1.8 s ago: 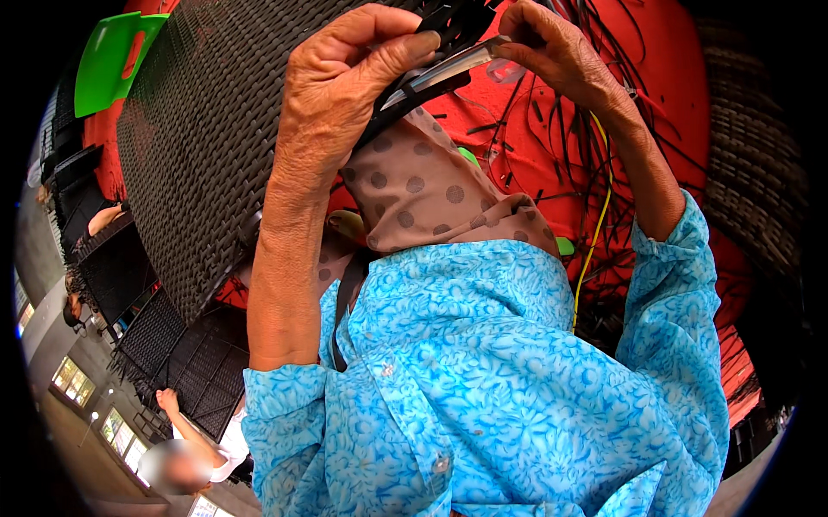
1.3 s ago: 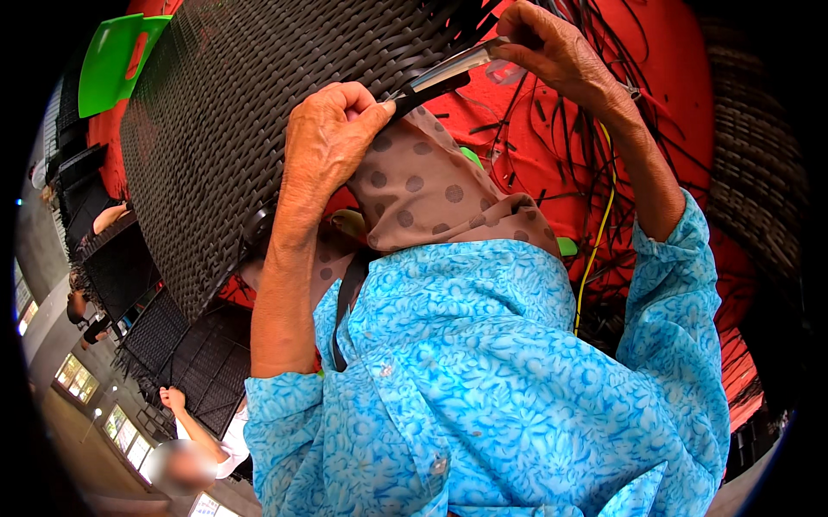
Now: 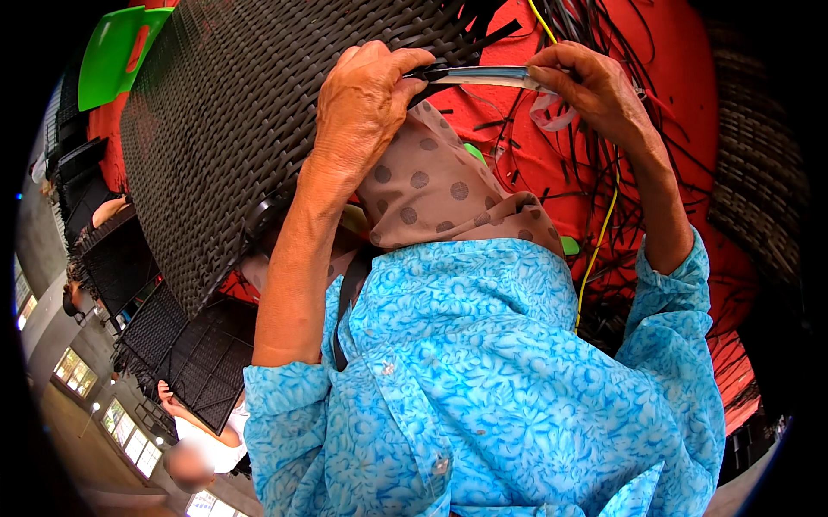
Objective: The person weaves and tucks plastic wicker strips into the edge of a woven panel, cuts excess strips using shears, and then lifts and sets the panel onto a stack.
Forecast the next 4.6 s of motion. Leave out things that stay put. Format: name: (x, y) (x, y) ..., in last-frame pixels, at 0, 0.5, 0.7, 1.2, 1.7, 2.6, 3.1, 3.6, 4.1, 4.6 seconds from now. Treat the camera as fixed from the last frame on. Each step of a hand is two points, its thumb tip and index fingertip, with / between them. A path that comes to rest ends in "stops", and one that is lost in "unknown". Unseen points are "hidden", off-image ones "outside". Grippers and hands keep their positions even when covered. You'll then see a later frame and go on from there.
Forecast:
metal weaving blade with pink cloth loop: (505, 76) (528, 94) (545, 111) (577, 104) (558, 116) (553, 87) (539, 59) (519, 42) (506, 44) (491, 51)
black plastic wicker strip: hidden hidden hidden hidden hidden (410, 33) (407, 29) (387, 58) (424, 91) (422, 96)
left hand: (416, 75)/(420, 59) (431, 74)/(429, 65) (446, 54)/(443, 44) (462, 61)/(457, 43) (489, 73)/(491, 45) (465, 43)/(462, 38) (469, 42)/(463, 38) (449, 56)/(444, 29) (425, 80)/(429, 74) (433, 68)/(436, 65)
right hand: (539, 70)/(538, 66) (567, 95)/(563, 91) (591, 117)/(578, 123) (593, 127)/(582, 126) (579, 139)/(571, 138) (592, 96)/(587, 81) (575, 51)/(564, 43) (548, 28)/(544, 23) (518, 28)/(521, 19) (503, 40)/(513, 31)

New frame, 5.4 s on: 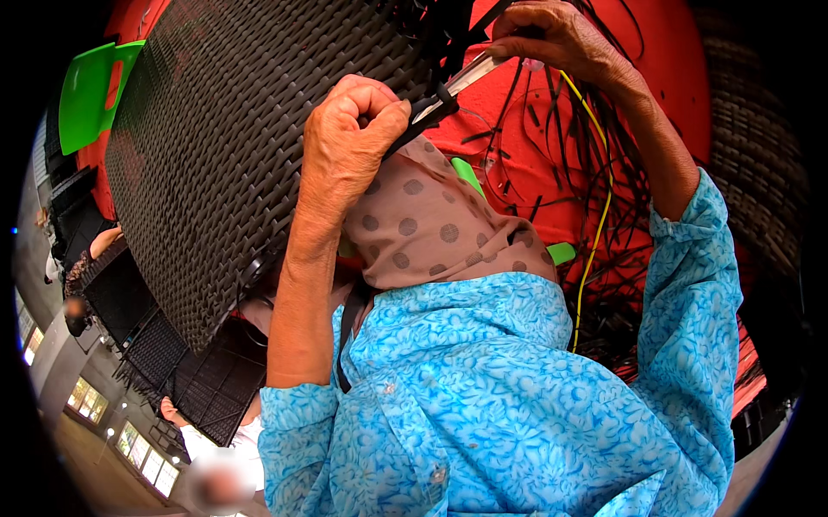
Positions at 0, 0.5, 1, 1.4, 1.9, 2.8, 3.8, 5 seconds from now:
dark woven wicker panel: (230, 136) (230, 136) (230, 136) (238, 128) (233, 142) (227, 198) stops
metal weaving blade with pink cloth loop: (474, 71) (500, 66) (543, 86) (519, 77) (671, 46) (541, 104) (536, 56) (627, 43)
black plastic wicker strip: (411, 124) (442, 97) (462, 85) (481, 75) (556, 52) (498, 76) (445, 96) (559, 47)
left hand: (407, 103)/(393, 126) (440, 92)/(414, 101) (426, 106)/(417, 95) (373, 154)/(352, 125) (366, 186)/(329, 130) (339, 288)/(311, 271) (233, 254)/(229, 246) (248, 239)/(251, 231)
right hand: (497, 54)/(503, 44) (533, 58)/(546, 51) (503, 95)/(490, 96) (468, 77)/(470, 90) (632, 21)/(644, 34) (517, 56)/(500, 60) (514, 51)/(511, 58) (608, 12)/(592, 17)

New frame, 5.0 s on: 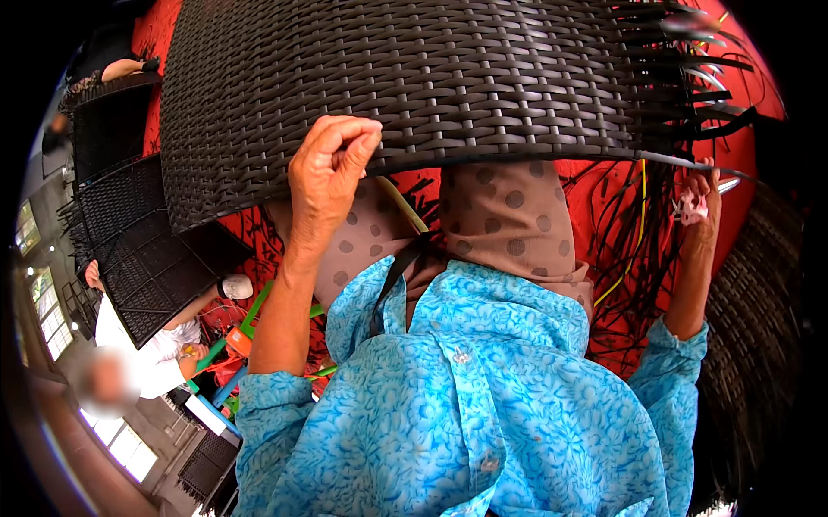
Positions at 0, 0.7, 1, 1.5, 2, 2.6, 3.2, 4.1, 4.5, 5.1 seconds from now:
dark woven wicker panel: (382, 78) (409, 54) (383, 67) (408, 45) (411, 26) (435, 5) outside (405, 14) stops
metal weaving blade with pink cloth loop: (714, 191) (665, 173) (659, 179) (654, 175) (657, 181) (721, 220) (670, 209) (605, 252) stops
red-handled shears: (676, 214) (676, 214) (676, 214) (676, 214) (676, 214) (676, 214) (676, 214) (667, 209) (707, 243) (669, 258)
black plastic wicker strip: (666, 159) (645, 154) (638, 156) (628, 160) (619, 163) (672, 173) (624, 154) stops
left hand: (371, 132)/(376, 126) (498, 194)/(510, 143) (576, 214)/(592, 145) (316, 175)/(318, 133) (320, 190)/(303, 130) (625, 168)/(647, 139) (620, 156)/(644, 134) (630, 221)/(623, 196) (617, 237)/(622, 215) (615, 256)/(617, 230)
right hand: (716, 165)/(705, 160) (650, 165)/(635, 154) (645, 168)/(633, 161) (630, 161)/(612, 154) (619, 169)/(619, 145) (688, 186)/(690, 155) (651, 187)/(635, 174) (647, 224)/(653, 226) (676, 243)/(676, 237) (643, 316)/(624, 254)

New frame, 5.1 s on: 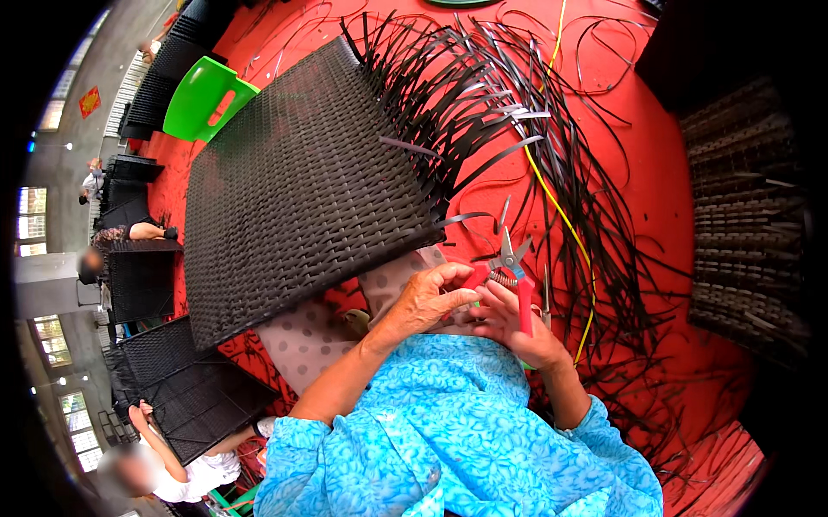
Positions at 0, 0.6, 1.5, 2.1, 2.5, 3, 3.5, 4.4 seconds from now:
red-handled shears: (507, 265) (501, 275) (507, 276) (502, 237) (510, 225) (498, 219) (510, 213) (437, 236)
black plastic wicker strip: (463, 217) (463, 217) (476, 207) (480, 193) (480, 194) (476, 192) (480, 206) (480, 206)
left hand: (476, 293)/(477, 273) (462, 294)/(461, 264) (456, 218)/(471, 214) (451, 215)/(469, 210) (457, 218)/(470, 207) (460, 221)/(471, 207) (437, 200)/(440, 196) (384, 180)/(386, 176)
right hand: (520, 327)/(487, 288) (529, 290)/(465, 269) (485, 293)/(497, 245) (487, 260)/(495, 215) (495, 248)/(503, 206) (486, 237)/(500, 195) (496, 236)/(512, 200) (460, 223)/(420, 235)

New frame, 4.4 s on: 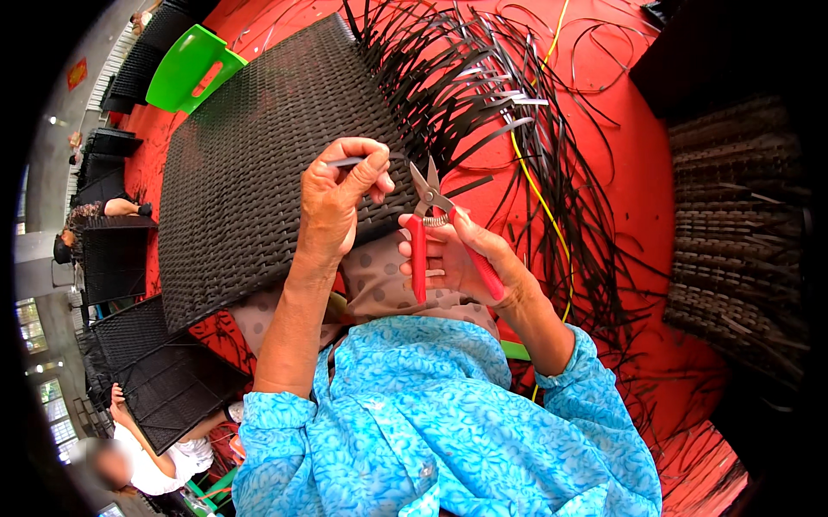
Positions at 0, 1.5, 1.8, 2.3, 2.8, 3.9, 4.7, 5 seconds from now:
dark woven wicker panel: (265, 174) (265, 174) (265, 174) (276, 185) (270, 194) (260, 200) (207, 244) (211, 244)
red-handled shears: (435, 213) (521, 262) (532, 253) (481, 228) hidden hidden hidden hidden
left hand: (381, 153)/(382, 149) (464, 260)/(465, 195) (431, 260)/(417, 201) (353, 251)/(335, 221) (360, 256)/(344, 222) (201, 332)/(209, 329) (202, 314)/(203, 309) (197, 320)/(207, 308)
right hand: (455, 203)/(411, 213) (523, 242)/(516, 248) (525, 234)/(529, 236) (409, 219)/(428, 197) (515, 200)/(500, 211) (464, 184)/(457, 182) (437, 217)/(446, 222) (254, 247)/(240, 237)

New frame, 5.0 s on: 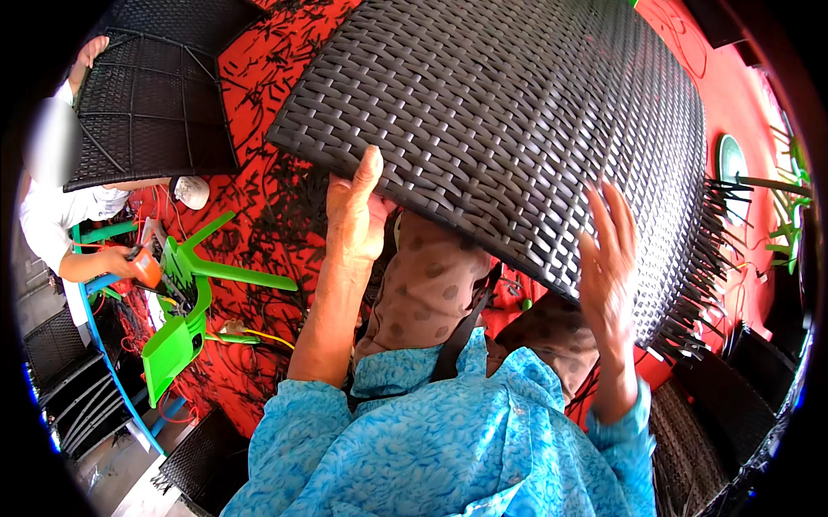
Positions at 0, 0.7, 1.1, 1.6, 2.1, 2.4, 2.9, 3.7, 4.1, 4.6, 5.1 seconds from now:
dark woven wicker panel: (524, 123) (530, 131) (527, 138) (534, 140) (524, 147) (531, 134) (546, 149) (535, 145) (541, 118) (578, 147) (600, 179)
left hand: (364, 149)/(373, 131) (393, 165)/(382, 146) (391, 172)/(389, 158) (412, 184)/(395, 156) (398, 210)/(378, 209) (457, 219)/(445, 167) (526, 158)/(534, 104) (358, 63)/(335, 46) (314, 60)/(329, 80) (321, 55)/(319, 78) (319, 49)/(312, 53)
right hand: (578, 238)/(581, 207) (424, 106)/(424, 72) (401, 125)/(406, 85) (448, 194)/(457, 141) (464, 248)/(463, 209) (474, 273)/(486, 221) (478, 279)/(494, 223) (494, 269)/(500, 228) (529, 297)/(501, 289) (589, 271)/(575, 252) (635, 343)/(616, 318)

